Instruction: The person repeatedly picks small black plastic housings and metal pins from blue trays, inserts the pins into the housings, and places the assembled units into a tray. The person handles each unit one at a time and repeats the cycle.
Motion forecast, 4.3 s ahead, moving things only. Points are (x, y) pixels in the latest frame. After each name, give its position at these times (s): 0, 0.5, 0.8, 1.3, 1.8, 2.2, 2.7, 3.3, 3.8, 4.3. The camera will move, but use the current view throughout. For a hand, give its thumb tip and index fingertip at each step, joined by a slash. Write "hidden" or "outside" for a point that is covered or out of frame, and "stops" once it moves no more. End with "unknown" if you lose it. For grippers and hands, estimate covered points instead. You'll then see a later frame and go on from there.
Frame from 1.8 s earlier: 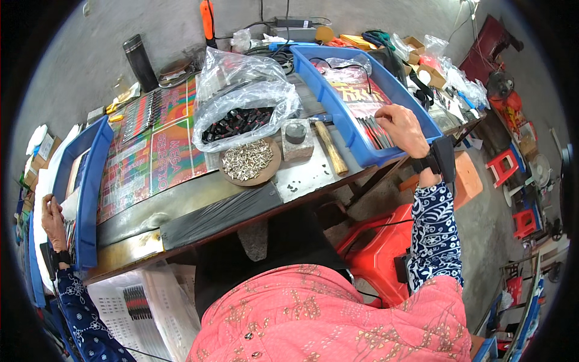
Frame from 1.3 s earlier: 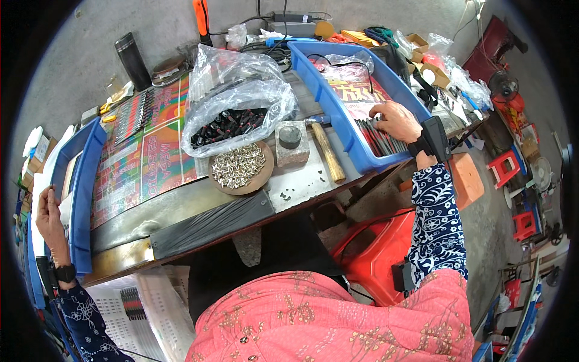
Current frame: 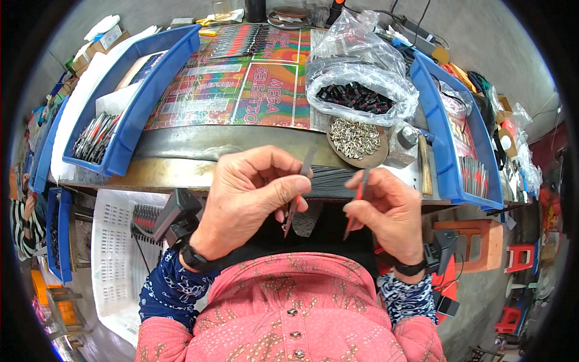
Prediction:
metal snip blade with red and black grip: (296, 195) (311, 214) (312, 217) (314, 218) (314, 220) (320, 194) (330, 133) (327, 131) (317, 199) (314, 167)
metal snip blade with red and black grip: (356, 203) (322, 213) (320, 217) (321, 219) (321, 221) (327, 195) (337, 134) (333, 132) (321, 202) (317, 171)
left hand: (304, 181)/(304, 176) (314, 201)/(316, 202) (316, 205)/(319, 205) (314, 206)/(318, 206) (315, 208)/(317, 208) (323, 175)/(324, 178) (340, 103)/(339, 104) (332, 104)/(333, 105) (331, 188)/(330, 184) (327, 176)/(326, 158)
right hand: (344, 203)/(350, 185) (311, 221)/(318, 175) (308, 223)/(314, 180) (309, 225)/(314, 183) (309, 226)/(311, 185) (312, 199)/(315, 154) (320, 128)/(322, 88) (317, 125)/(320, 102) (341, 176)/(337, 167) (335, 162)/(337, 151)

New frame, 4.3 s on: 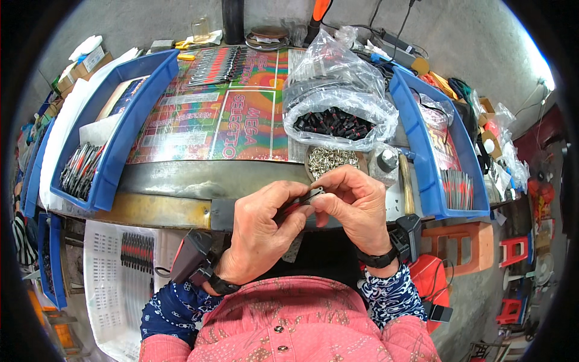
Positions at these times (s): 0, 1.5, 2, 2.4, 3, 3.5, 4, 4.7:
metal snip blade with red and black grip: (293, 203) (276, 215) (292, 235) (295, 244) (297, 254) (292, 261) (288, 265) hidden
metal snip blade with red and black grip: (296, 206) (278, 219) (294, 239) (296, 247) (299, 256) (294, 263) (289, 266) hidden
small black plastic housing: hidden (332, 192) (335, 221) (325, 233) (313, 249) (310, 256) (304, 260) (298, 270)
left hand: (306, 210)/(304, 193) (286, 223)/(284, 208) (300, 243)/(301, 228) (299, 252)/(303, 236) (299, 261)/(303, 246) (296, 268)/(298, 254) (291, 272)/(292, 260) (290, 278)/(289, 266)
right hand: (312, 197)/(314, 185) (341, 190)/(338, 178) (345, 215)/(340, 208) (338, 225)/(332, 222) (322, 240)/(318, 239) (309, 264)/(309, 247) (302, 268)/(307, 252) (303, 272)/(300, 260)

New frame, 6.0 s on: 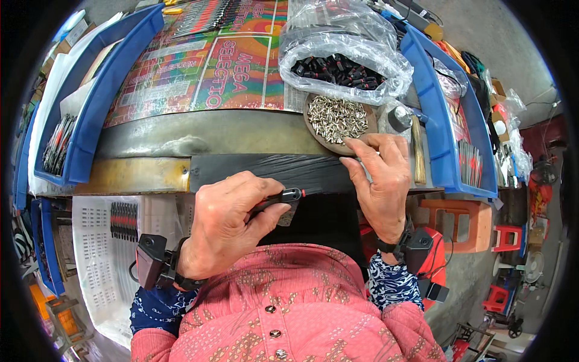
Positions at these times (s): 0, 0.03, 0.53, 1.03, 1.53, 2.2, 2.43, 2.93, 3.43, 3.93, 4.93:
small black plastic housing: (291, 195) (290, 193) (290, 190) (295, 201) (300, 214) (300, 214) (299, 214) (300, 207) (302, 211) (309, 201) (298, 184)
small metal pin: hidden hidden hidden (339, 164) (307, 208) (305, 207) (303, 210) (305, 205) hidden hidden hidden
left hand: (281, 209)/(277, 192) (279, 207)/(275, 189) (279, 203)/(275, 186) (285, 215)/(277, 200) (291, 228)/(289, 211) (289, 227)/(288, 212) (284, 225)/(289, 209) (282, 218)/(285, 202) (286, 221)/(291, 207) (296, 214)/(301, 200) (285, 197)/(285, 182)
right hand: (348, 161)/(353, 143) (347, 161)/(352, 143) (348, 158)/(351, 146) (344, 167)/(350, 164) (309, 209)/(313, 202) (313, 209)/(314, 201) (312, 210)/(312, 203) (310, 207)/(312, 192) (306, 203)/(305, 199) (312, 195)/(312, 192) (340, 158)/(354, 136)

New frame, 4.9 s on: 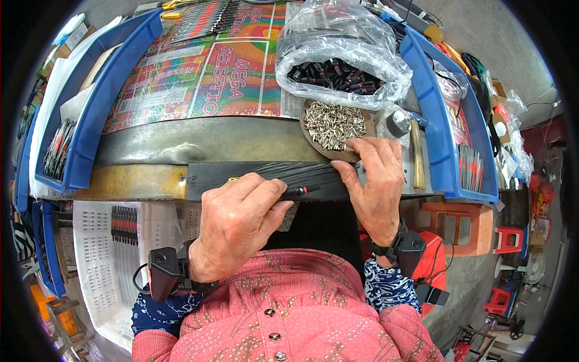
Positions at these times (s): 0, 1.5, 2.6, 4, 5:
small black plastic housing: (295, 192) (293, 202) (294, 214) stops
small metal pin: hidden (340, 170) (301, 212) (295, 202) (292, 208)
left hand: (281, 205)/(281, 190) (283, 216)/(275, 204) (278, 225)/(280, 210) (279, 219)/(284, 208) (283, 225)/(283, 219)
right hand: (338, 165)/(351, 142) (345, 175)/(349, 171) (305, 216)/(310, 210) (297, 205)/(300, 204) (296, 207)/(297, 210)

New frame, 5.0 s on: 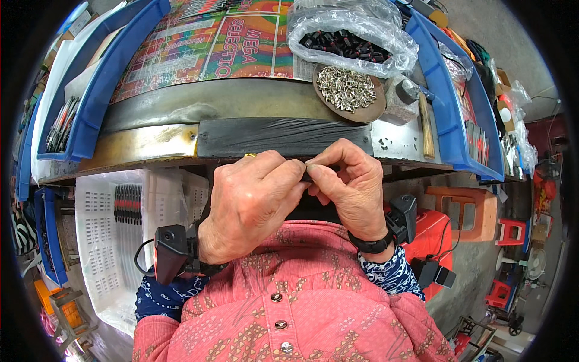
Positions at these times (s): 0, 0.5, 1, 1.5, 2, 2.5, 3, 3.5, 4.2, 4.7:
small black plastic housing: (306, 174) (307, 171) (303, 174) (305, 174) (307, 178) (304, 179) (276, 122) (191, 23) (213, 17) (218, 14)
left hand: (296, 183)/(297, 174) (295, 182)/(291, 174) (295, 183)/(293, 174) (295, 184)/(294, 175) (292, 189)/(291, 175) (293, 185)/(295, 174) (263, 141)/(258, 121) (184, 29)/(181, 21) (203, 21)/(208, 14) (207, 15)/(213, 7)
right hand: (311, 163)/(312, 168) (318, 159)/(309, 166) (310, 162)/(310, 167) (310, 159)/(307, 166) (321, 167)/(306, 169) (309, 166)/(307, 170) (330, 148)/(332, 124) (343, 136)/(344, 128) (340, 143)/(345, 132) (340, 143)/(345, 133)

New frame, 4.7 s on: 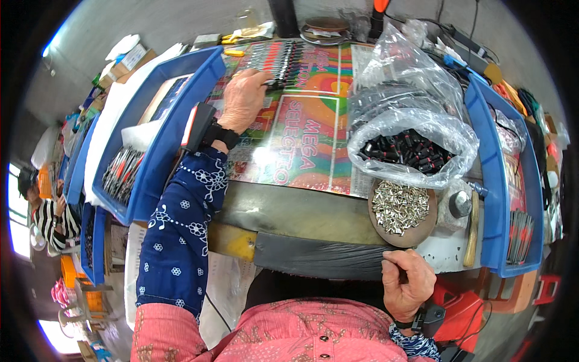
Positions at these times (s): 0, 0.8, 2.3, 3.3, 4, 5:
metal snip blade with red and black grip: hidden hidden hidden (264, 180) (275, 232) (343, 300)
metal snip blade with red and black grip: hidden hidden hidden hidden (519, 231) (353, 300)
left hand: (265, 85)/(270, 76) (143, 134)/(143, 130) (124, 122)/(124, 118) (263, 186)/(267, 175) (280, 228)/(284, 217) (348, 294)/(350, 289)
right hand: (384, 259)/(389, 254) (399, 242)/(400, 240) (496, 238)/(498, 234) (500, 217)/(503, 201) (522, 217)/(525, 215) (340, 303)/(357, 263)

